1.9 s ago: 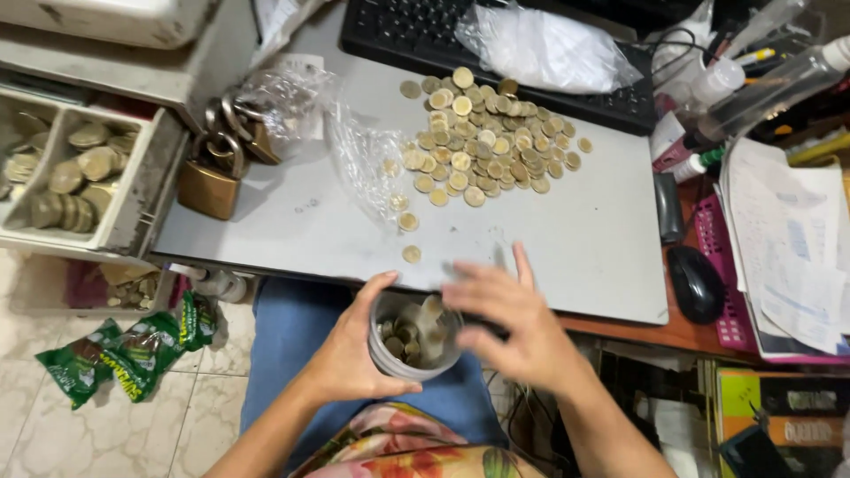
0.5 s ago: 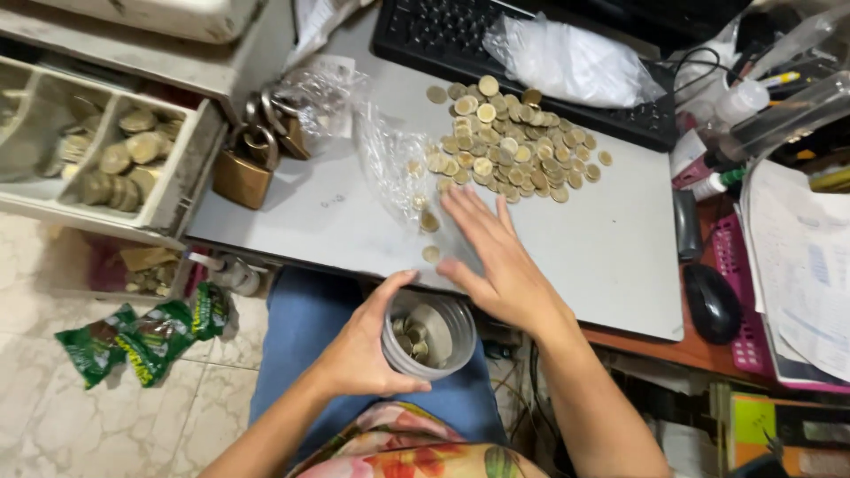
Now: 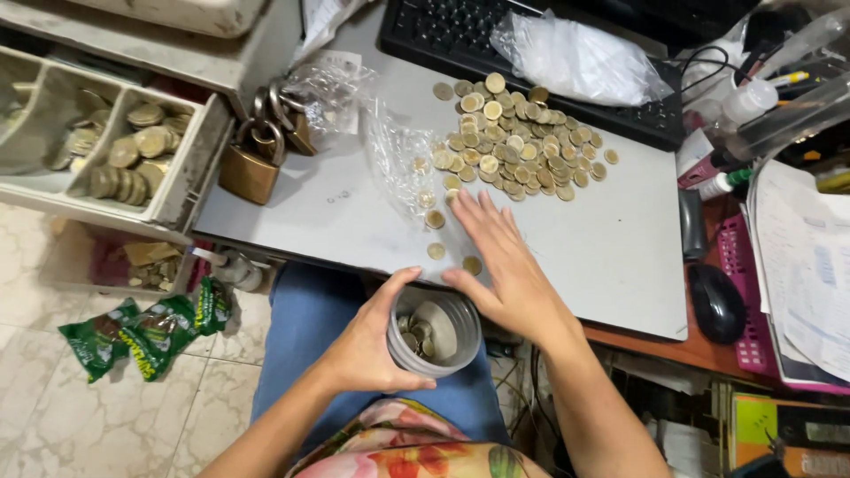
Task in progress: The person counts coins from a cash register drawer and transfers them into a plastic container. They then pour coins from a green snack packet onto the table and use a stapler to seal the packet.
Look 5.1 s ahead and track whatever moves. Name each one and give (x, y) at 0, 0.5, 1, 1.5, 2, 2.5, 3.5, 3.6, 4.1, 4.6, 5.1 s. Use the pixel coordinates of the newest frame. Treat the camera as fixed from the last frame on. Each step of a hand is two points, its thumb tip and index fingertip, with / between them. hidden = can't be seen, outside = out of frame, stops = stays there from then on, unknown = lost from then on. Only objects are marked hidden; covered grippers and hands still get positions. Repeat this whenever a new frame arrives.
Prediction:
right hand: (442, 275)/(452, 201) (435, 268)/(428, 220) (431, 242)/(420, 219) (533, 248)/(532, 204) (533, 267)/(547, 205) (465, 375)/(465, 306) (483, 317)/(487, 251) (478, 363)/(464, 304) (513, 290)/(533, 223) (511, 335)/(498, 263) (515, 342)/(495, 289)

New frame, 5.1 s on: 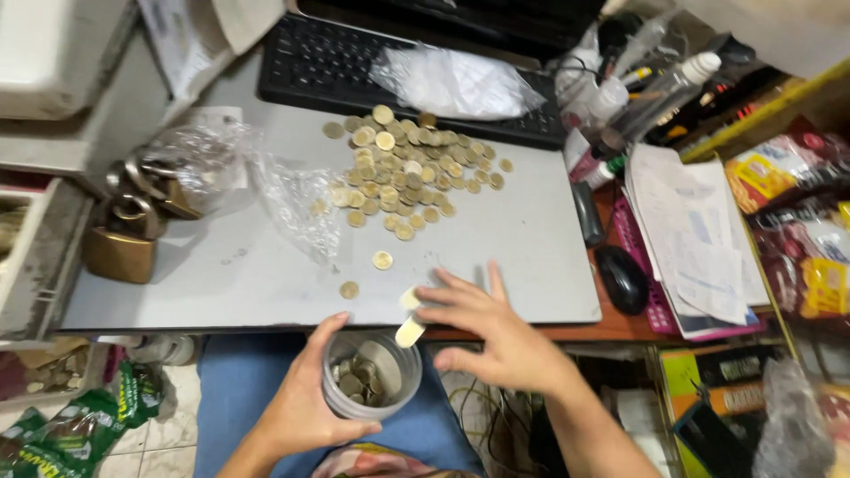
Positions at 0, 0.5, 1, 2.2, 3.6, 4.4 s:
left hand: (377, 428)/(344, 317) (375, 427)/(343, 315) (375, 429)/(343, 313) (378, 427)/(346, 313) (371, 430)/(340, 317) (384, 428)/(313, 313)
right hand: (434, 365)/(411, 314) (476, 244)/(483, 194) (463, 290)/(445, 236) (390, 355)/(377, 290) (498, 202)/(527, 141) (442, 266)/(436, 218)

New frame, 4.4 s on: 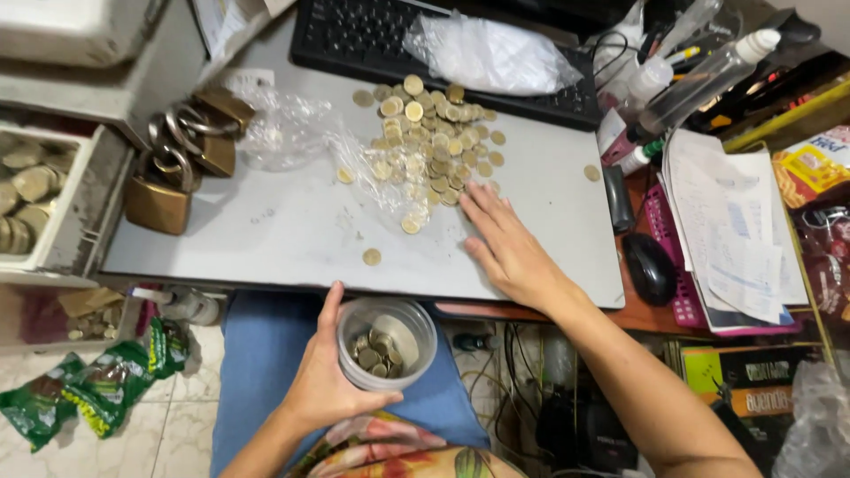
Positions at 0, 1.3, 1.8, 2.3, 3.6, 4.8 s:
clear plastic container: (385, 343) (346, 113) (342, 147) stops
cash register drawer: (53, 199) (53, 199) outside (103, 81) hidden (200, 75)
left hand: (398, 396)/(335, 280) (379, 182)/(273, 73) (218, 318)/(182, 299) (164, 345)/(155, 346) (212, 175)/(218, 171) outside
right hand: (465, 242)/(462, 193) (456, 260)/(452, 210) (29, 329)/outside (117, 157)/(83, 128) (211, 284)/(204, 272) (14, 297)/(28, 238)

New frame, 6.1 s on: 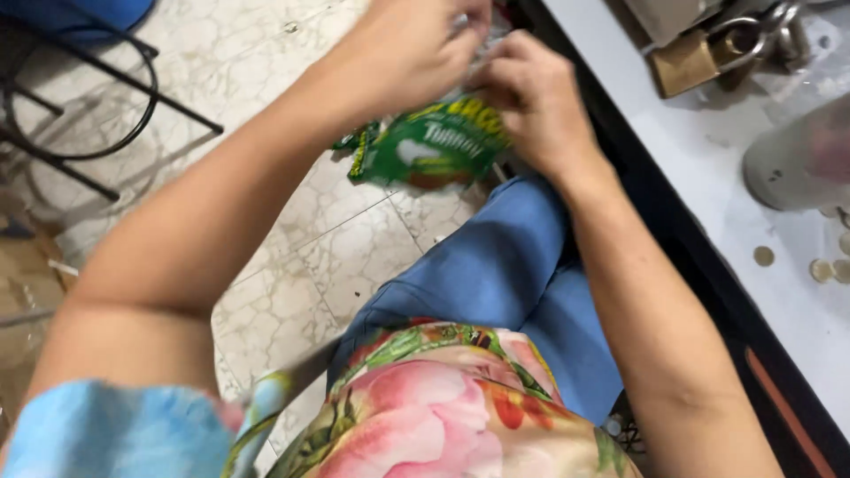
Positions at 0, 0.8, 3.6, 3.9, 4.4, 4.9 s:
clear plastic container: (804, 159) (804, 159) outside outside outside outside
green snack packet: (436, 135) (555, 202) outside outside outside outside
left hand: (468, 37)/(476, 45) (515, 127)/(554, 99) outside outside outside outside
right hand: (485, 89)/(465, 84) (591, 187)/(589, 168) outside outside outside outside

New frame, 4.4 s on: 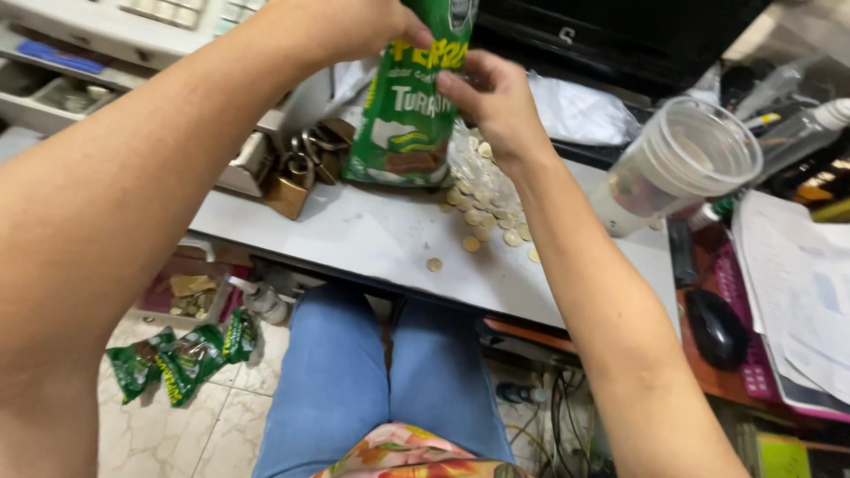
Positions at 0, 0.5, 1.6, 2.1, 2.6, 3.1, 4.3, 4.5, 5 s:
green snack packet: (412, 100) (406, 113) (397, 182) (406, 195) (406, 191) (421, 186) (409, 192) (406, 182) (404, 184)
black stapler: (683, 252) (683, 252) (683, 252) (683, 252) (687, 230) (819, 230) (444, 121) (441, 116) (426, 125)
left hand: (433, 38)/(430, 44) (419, 119)/(331, 11) (397, 147)/(397, 151) (409, 187)/(408, 173) (415, 174)/(393, 173) (431, 170)/(409, 172) (407, 166)/(413, 160) (416, 165)/(410, 140) (423, 191)/(398, 144)
right hand: (436, 81)/(439, 62) (456, 71)/(495, 76) (415, 169)/(419, 136) (488, 220)/(490, 202) (668, 246)/(688, 223) outside/(847, 211) (413, 115)/(434, 117) (422, 91)/(433, 108) (410, 87)/(425, 119)

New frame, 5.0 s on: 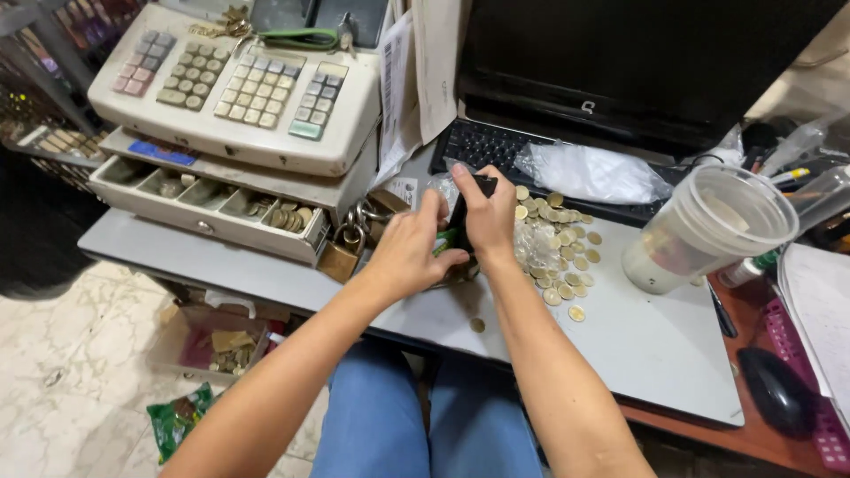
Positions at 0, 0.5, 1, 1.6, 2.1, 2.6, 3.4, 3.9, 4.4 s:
green snack packet: (449, 252) (423, 260) (419, 250) (439, 254) (452, 256) (443, 252) (458, 248) (437, 242) (433, 244)
black stapler: (470, 202) (436, 191) (437, 189) (623, 302) (649, 335) stops
black marker pen: (721, 312) (721, 312) (721, 312) (721, 312) (674, 313) (610, 315) (538, 262) (497, 261) (494, 260)
left hand: (466, 259)/(444, 218) (421, 235)/(417, 232) (424, 255)/(398, 222) (429, 251)/(419, 232) (438, 237)/(434, 226) (542, 361)/(529, 319) (445, 245)/(428, 243) (448, 211)/(442, 234) (447, 207)/(438, 241)
right hand: (454, 168)/(467, 194) (415, 172)/(428, 183) (414, 166)/(424, 188) (584, 303)/(619, 307) (724, 299)/(717, 286) (588, 335)/(605, 309) (516, 257)/(520, 247) (464, 256)/(474, 245) (458, 247)/(470, 245)

